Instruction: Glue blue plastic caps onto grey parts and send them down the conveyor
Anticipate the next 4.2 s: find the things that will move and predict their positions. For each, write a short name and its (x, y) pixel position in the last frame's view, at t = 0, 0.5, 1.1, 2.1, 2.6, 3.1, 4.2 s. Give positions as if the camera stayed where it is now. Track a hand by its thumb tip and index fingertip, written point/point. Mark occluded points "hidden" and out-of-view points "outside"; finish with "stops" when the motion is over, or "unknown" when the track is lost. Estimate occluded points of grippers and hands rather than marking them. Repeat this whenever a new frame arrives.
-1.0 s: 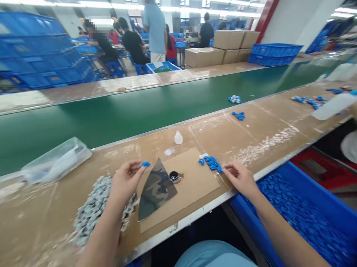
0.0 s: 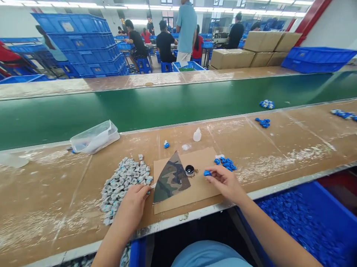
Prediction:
blue plastic cap: (207, 174) (197, 168) (197, 166) (189, 191) (191, 189) (167, 148) (170, 150)
small grey part: hidden (170, 193) (181, 189) (185, 192) (187, 191) (163, 146) (166, 150)
left hand: (146, 192)/(154, 191) (170, 192)/(173, 187) (184, 192)/(183, 187) (189, 195)/(186, 187) (189, 192)/(185, 186) (167, 150)/(167, 149) (151, 178)/(156, 177)
right hand: (208, 177)/(205, 172) (200, 168)/(194, 167) (199, 167)/(195, 166) (190, 193)/(187, 192) (191, 195)/(187, 189) (230, 169)/(226, 169) (199, 171)/(196, 169)

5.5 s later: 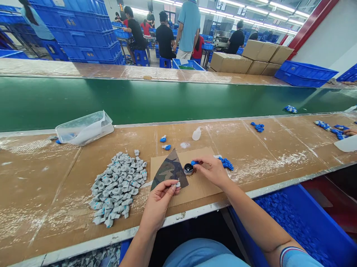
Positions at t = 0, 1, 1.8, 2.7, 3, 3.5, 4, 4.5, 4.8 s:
blue plastic cap: (194, 163) (186, 188) (162, 143) hidden hidden hidden hidden hidden hidden
small grey part: (177, 184) (182, 190) hidden hidden hidden hidden hidden hidden hidden
blue plastic cap: hidden hidden hidden (196, 164) (194, 164) (194, 163) (193, 171) (184, 188) (187, 192)
small grey part: hidden hidden hidden hidden (157, 179) (168, 183) (178, 185) (180, 189) (183, 193)
left hand: (178, 186)/(177, 182) (185, 191)/(181, 184) (160, 145)/(162, 144) (148, 174)/(152, 173) (161, 181)/(158, 176) (171, 185)/(169, 179) (180, 187)/(178, 182) (184, 192)/(181, 186) (186, 195)/(183, 188)
right hand: (195, 164)/(191, 162) (187, 191)/(185, 190) (212, 161)/(211, 162) (198, 166)/(194, 162) (196, 166)/(192, 164) (196, 165)/(192, 162) (194, 174)/(191, 170) (185, 190)/(181, 189) (188, 193)/(184, 191)

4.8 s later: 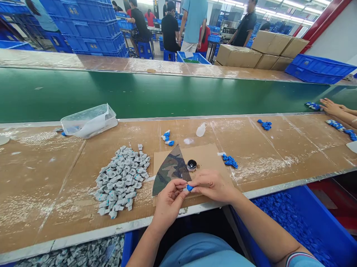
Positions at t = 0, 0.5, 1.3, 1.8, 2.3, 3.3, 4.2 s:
blue plastic cap: hidden hidden (230, 160) (208, 166) (199, 161) (197, 162) (186, 185)
small grey part: hidden hidden hidden hidden (146, 174) (176, 179) (182, 187)
left hand: (189, 191)/(186, 184) (184, 186)/(180, 179) (147, 151)/(149, 149) (148, 177)/(149, 179) (146, 178)/(149, 170) (179, 183)/(177, 176) (185, 187)/(182, 181)
right hand: (191, 189)/(187, 187) (197, 185)/(192, 179) (229, 162)/(226, 160) (207, 167)/(205, 162) (200, 163)/(196, 160) (197, 166)/(195, 161) (186, 187)/(184, 185)

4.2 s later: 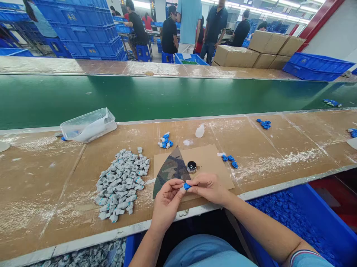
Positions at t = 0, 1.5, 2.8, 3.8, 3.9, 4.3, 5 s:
blue plastic cap: hidden (218, 160) (197, 163) (189, 180) (188, 181) (188, 185) (166, 149)
small grey part: hidden hidden (175, 181) (183, 183) (184, 184) (185, 187) hidden
left hand: (186, 189)/(183, 183) (151, 168)/(148, 168) (179, 181)/(178, 179) (186, 186)/(182, 179) (187, 187)/(181, 179) (187, 188)/(182, 182) (162, 151)/(164, 149)
right hand: (187, 189)/(185, 187) (216, 163)/(215, 159) (199, 164)/(193, 162) (189, 182)/(185, 179) (188, 183)/(184, 181) (188, 188)/(186, 185) (229, 159)/(224, 155)

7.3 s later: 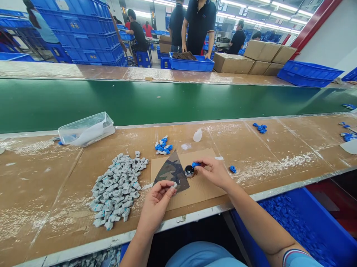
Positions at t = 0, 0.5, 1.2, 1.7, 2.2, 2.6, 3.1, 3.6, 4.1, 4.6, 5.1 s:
blue plastic cap: (195, 165) (188, 182) (186, 188) (164, 153) hidden hidden hidden hidden hidden hidden hidden
small grey part: (174, 185) (181, 185) (182, 191) hidden hidden hidden hidden hidden hidden hidden hidden
blue plastic cap: (233, 169) (233, 169) (233, 169) (232, 170) (228, 167) (209, 169) (195, 168) (195, 167) (193, 174) (187, 190) (189, 193)
small grey part: hidden hidden hidden hidden hidden hidden (167, 181) (172, 183) (181, 186) (183, 193) (184, 194)
left hand: (176, 188)/(173, 185) (182, 188)/(178, 183) (184, 190)/(179, 186) (162, 156)/(161, 155) (140, 165)/(143, 164) (145, 163)/(152, 163) (170, 179)/(170, 176) (176, 186)/(175, 180) (182, 189)/(178, 183) (186, 194)/(182, 187) (186, 196)/(183, 185)
right hand: (196, 166)/(192, 164) (189, 185)/(186, 182) (185, 192)/(182, 188) (228, 169)/(225, 166) (225, 168)/(223, 165) (208, 172)/(206, 166) (197, 169)/(190, 166) (197, 168)/(190, 165) (193, 178)/(190, 171) (187, 193)/(184, 191) (190, 196)/(185, 191)

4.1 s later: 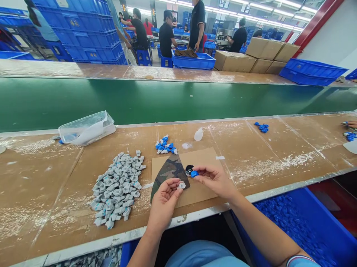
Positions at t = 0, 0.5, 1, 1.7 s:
blue plastic cap: (194, 174) (188, 190) (189, 192) (186, 181)
small grey part: (182, 185) (184, 192) (185, 194) (180, 185)
left hand: (183, 188)/(179, 182) (186, 194)/(182, 186) (187, 195)/(184, 185) (183, 185)/(176, 178)
right hand: (194, 177)/(191, 171) (188, 192)/(185, 190) (191, 195)/(186, 191) (192, 188)/(186, 177)

